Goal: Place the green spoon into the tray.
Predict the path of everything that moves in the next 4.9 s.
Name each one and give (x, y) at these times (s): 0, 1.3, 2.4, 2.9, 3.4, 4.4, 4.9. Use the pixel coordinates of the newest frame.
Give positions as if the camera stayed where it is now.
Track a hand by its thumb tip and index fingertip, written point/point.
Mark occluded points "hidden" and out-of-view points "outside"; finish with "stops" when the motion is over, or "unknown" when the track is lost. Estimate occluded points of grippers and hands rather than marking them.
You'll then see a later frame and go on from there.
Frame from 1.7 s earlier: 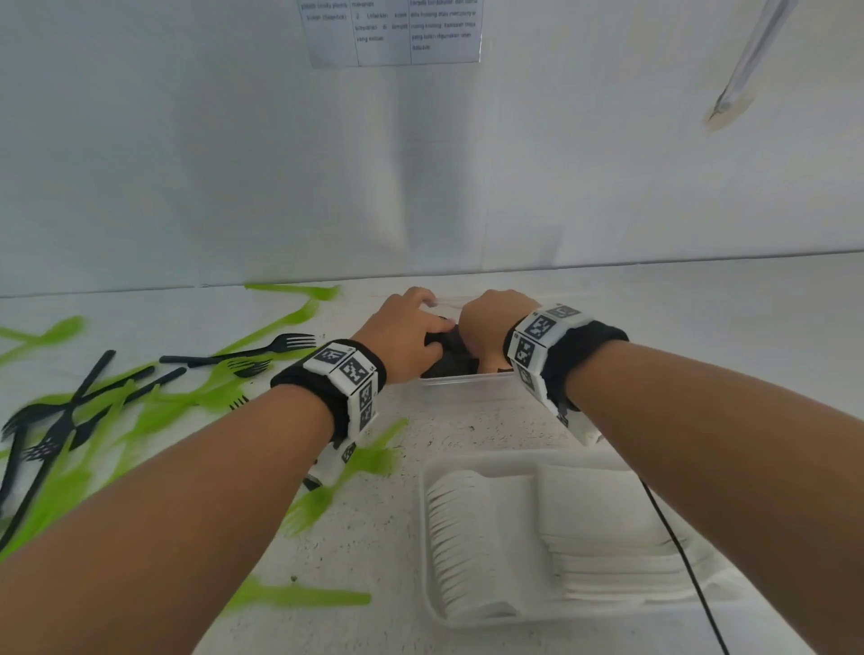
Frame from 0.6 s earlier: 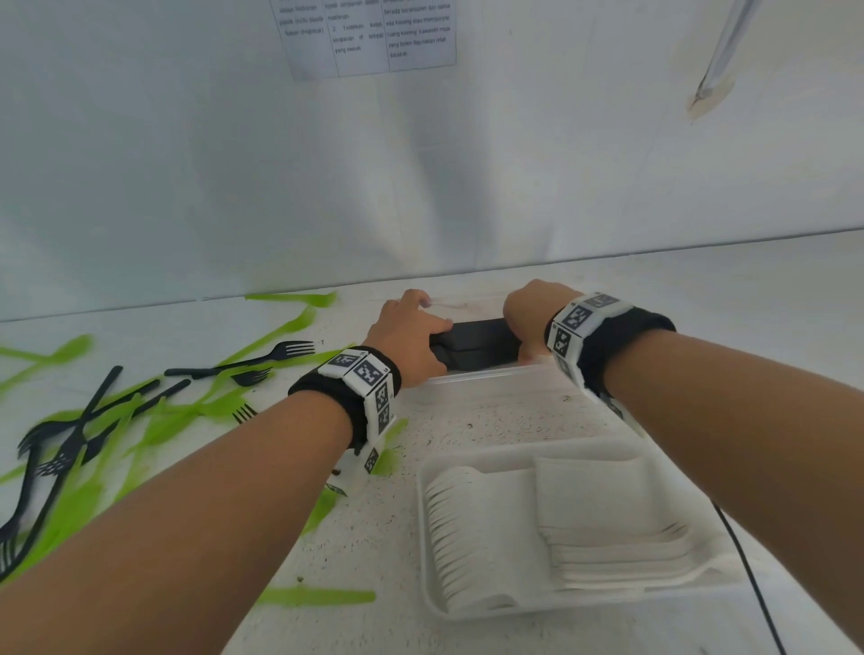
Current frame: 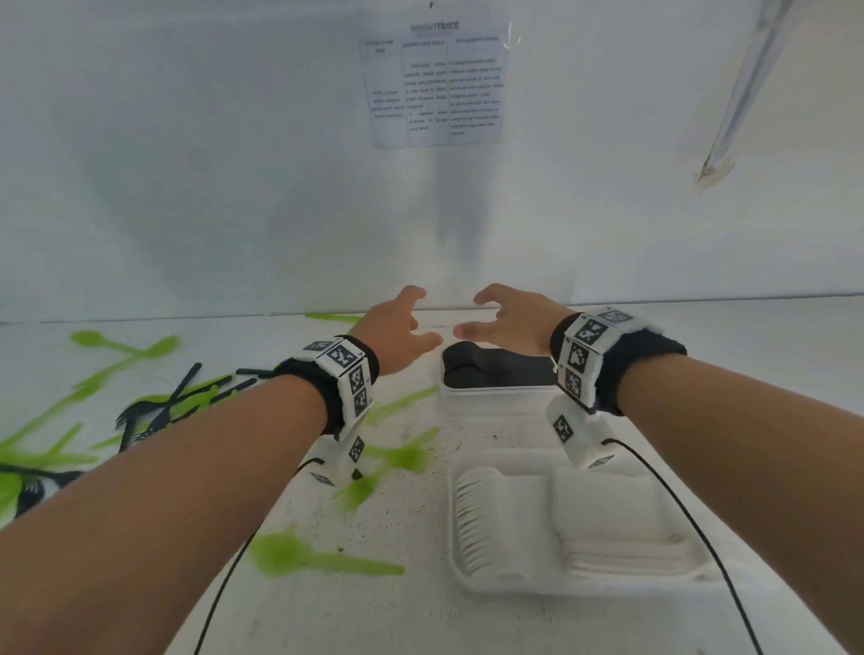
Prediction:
bunch of black forks: hidden hidden (196, 383) (133, 365) (136, 376) (87, 408) (111, 386)
bunch of black forks: hidden (295, 408) (208, 353) (153, 375) (176, 383) (156, 396) (241, 362)
left hand: (443, 335)/(425, 293) (224, 389)/(233, 398) (212, 374)/(211, 375) (149, 389)/(152, 382) (164, 411)/(149, 403) (83, 416)/(94, 408) (112, 396)/(96, 415)
right hand: (455, 326)/(475, 303) (288, 416)/(299, 430) (203, 355)/(216, 362) (148, 373)/(160, 383) (168, 389)/(180, 391) (155, 420)/(165, 428) (252, 371)/(260, 357)

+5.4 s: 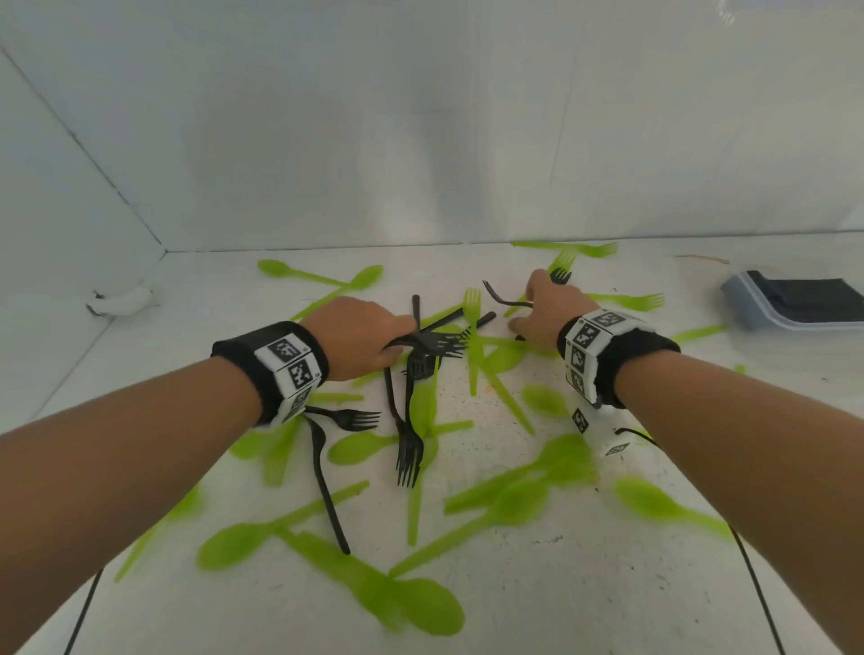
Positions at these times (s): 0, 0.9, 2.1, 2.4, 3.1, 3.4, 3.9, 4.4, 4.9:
bunch of black forks: (421, 343) (344, 345) (297, 441) (187, 454) (239, 427) (316, 404) (413, 359) (393, 367) (390, 404)
bunch of black forks: (508, 300) (395, 293) (320, 345) (302, 356) (332, 324) (440, 325) (500, 331) (441, 346) (460, 259)
left hand: (403, 341)/(405, 334) (290, 365)/(308, 355) (297, 461)/(275, 475) (186, 490)/(176, 472) (211, 450)/(212, 444) (287, 419)/(288, 411) (364, 339)/(398, 335) (364, 349)/(381, 345) (357, 408)/(364, 396)
right hand: (515, 320)/(535, 301) (408, 318)/(420, 332) (343, 353)/(356, 361) (334, 368)/(339, 372) (328, 337)/(337, 344) (438, 350)/(453, 336) (504, 355)/(506, 352) (464, 361)/(455, 357) (454, 267)/(457, 272)

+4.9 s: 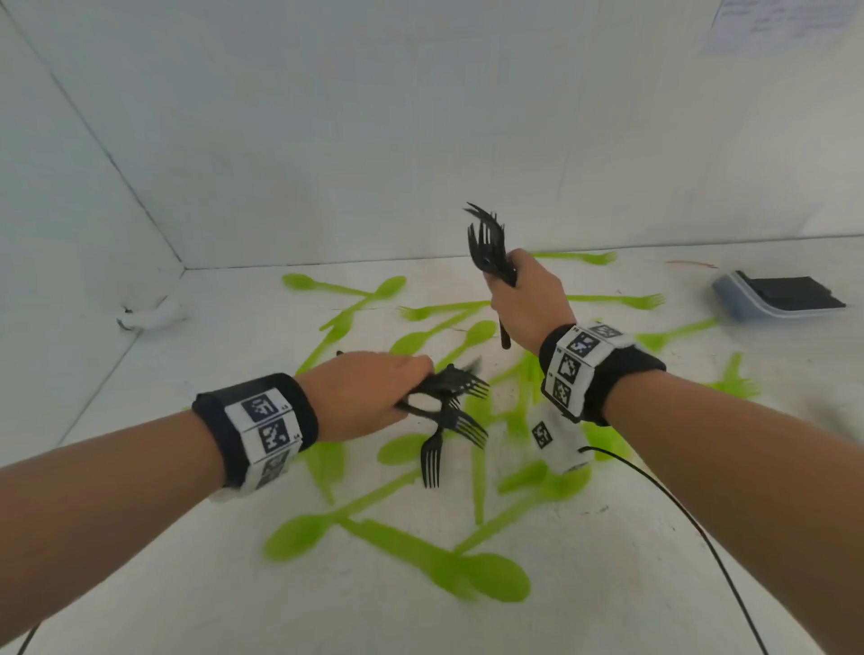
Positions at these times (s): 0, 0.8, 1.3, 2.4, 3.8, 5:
bunch of black forks: (439, 396) (500, 401) (533, 351) (556, 360) (537, 364) (545, 387)
bunch of black forks: (495, 262) (598, 346) (632, 352) (637, 365) (650, 365) (635, 362)
left hand: (408, 401)/(414, 389) (476, 408)/(477, 409) (566, 369)/(568, 367) (587, 366)/(589, 370) (559, 380)/(568, 383) (562, 390)/(575, 404)
right hand: (491, 269)/(492, 275) (592, 371)/(582, 354) (600, 366)/(581, 349) (609, 379)/(594, 354) (628, 346)/(617, 352) (595, 356)/(587, 352)

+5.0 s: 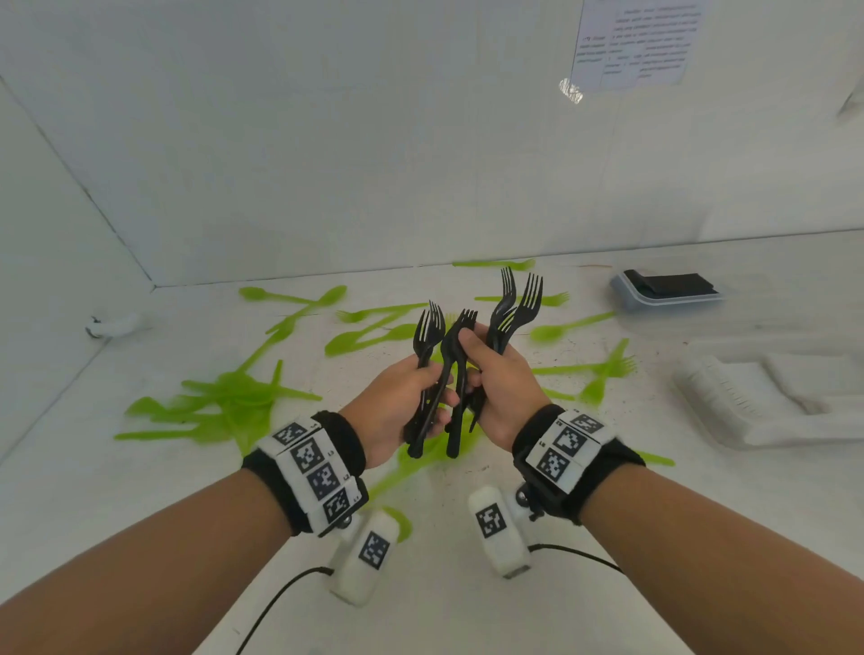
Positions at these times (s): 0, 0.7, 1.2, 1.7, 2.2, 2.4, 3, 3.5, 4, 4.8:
bunch of black forks: (427, 362) (436, 340) (456, 371) (431, 367) (404, 372) (374, 355) (373, 336) (431, 331) (487, 337) (515, 351)
bunch of black forks: (497, 338) (503, 330) (504, 330) (473, 323) (452, 328) (443, 330) (448, 353) (478, 324) (528, 315) (561, 330)
left hand: (440, 364)/(452, 376) (428, 347)/(442, 355) (418, 339)/(421, 329) (432, 346)/(444, 355) (424, 358)/(426, 354) (392, 335)/(387, 339) (384, 324)/(384, 322) (444, 344)/(444, 330) (495, 329)/(512, 325) (522, 339)/(533, 336)
right hand: (464, 334)/(460, 331) (472, 323)/(463, 329) (464, 325)/(466, 325) (439, 321)/(428, 328) (411, 326)/(407, 335) (421, 326)/(431, 331) (423, 347)/(404, 364) (460, 337)/(448, 326) (503, 330)/(483, 307) (547, 333)/(533, 316)

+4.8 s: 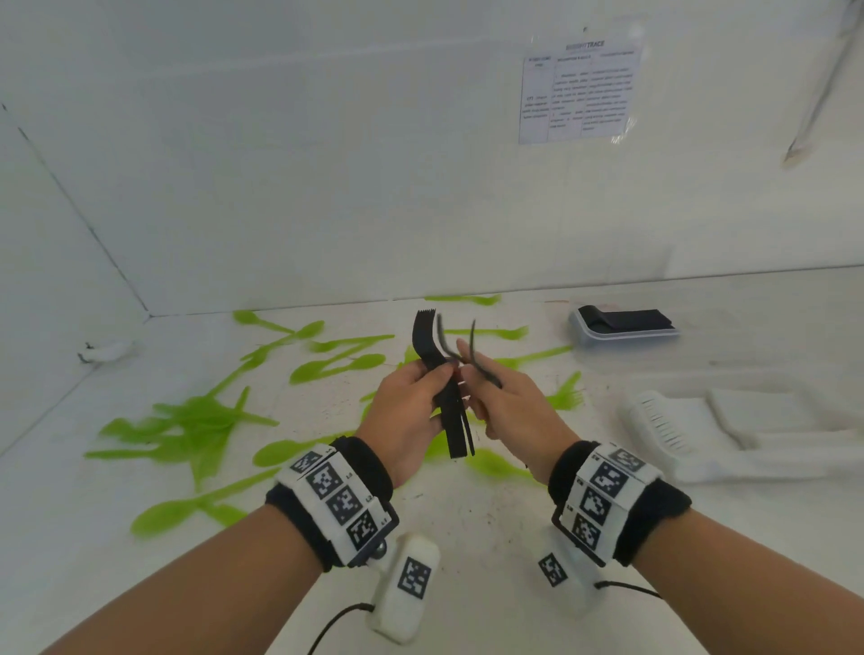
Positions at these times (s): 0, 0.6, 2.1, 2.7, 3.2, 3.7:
bunch of black forks: (443, 381) (431, 386) (486, 326) (605, 303) (628, 316) (623, 321)
left hand: (448, 369)/(462, 366) (437, 372)/(450, 371) (470, 327)/(464, 312) (604, 297)/(597, 294) (611, 340)/(601, 311) (610, 339)/(599, 317)
right hand: (469, 363)/(450, 347) (474, 349)/(495, 342) (507, 340)/(499, 317) (621, 309)/(610, 299) (665, 316)/(657, 312) (666, 335)/(653, 335)

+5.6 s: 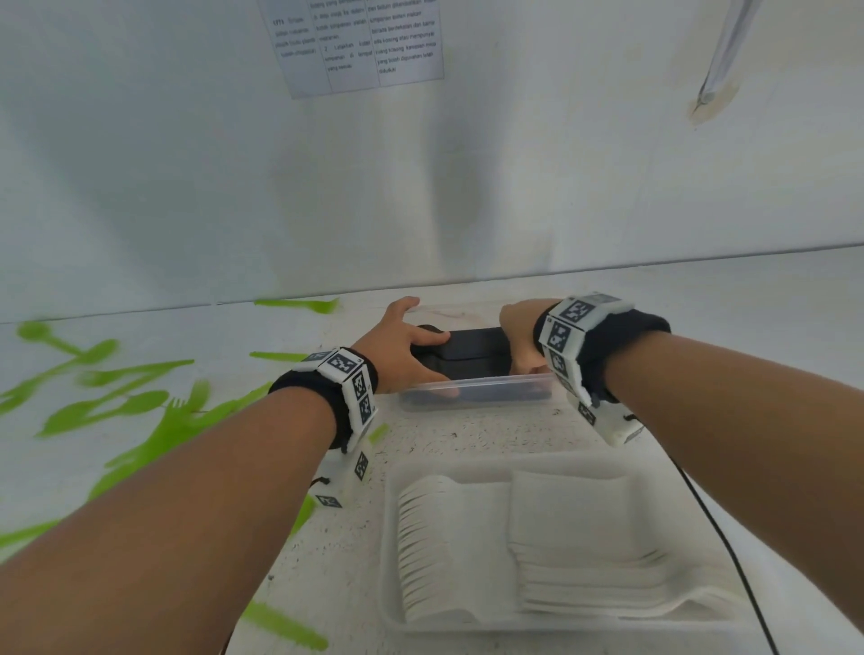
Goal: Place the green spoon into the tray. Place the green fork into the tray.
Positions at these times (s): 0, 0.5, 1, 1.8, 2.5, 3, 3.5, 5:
bunch of black forks: (462, 348) (466, 349) (464, 348) (446, 356) (429, 363) stops
green plastic spoon: (278, 623) (278, 623) (278, 623) (278, 623) (240, 568) (184, 482) (152, 502) (235, 362)
green plastic spoon: (240, 480) (240, 480) (240, 480) (240, 480) (205, 516) (110, 493) (81, 517) (256, 464)
left hand: (454, 381)/(444, 336) (450, 381)/(446, 336) (454, 379)/(447, 338) (218, 436)/(205, 394) (113, 588)/(125, 552) (31, 590)/(18, 600) outside (195, 501)/(199, 475)

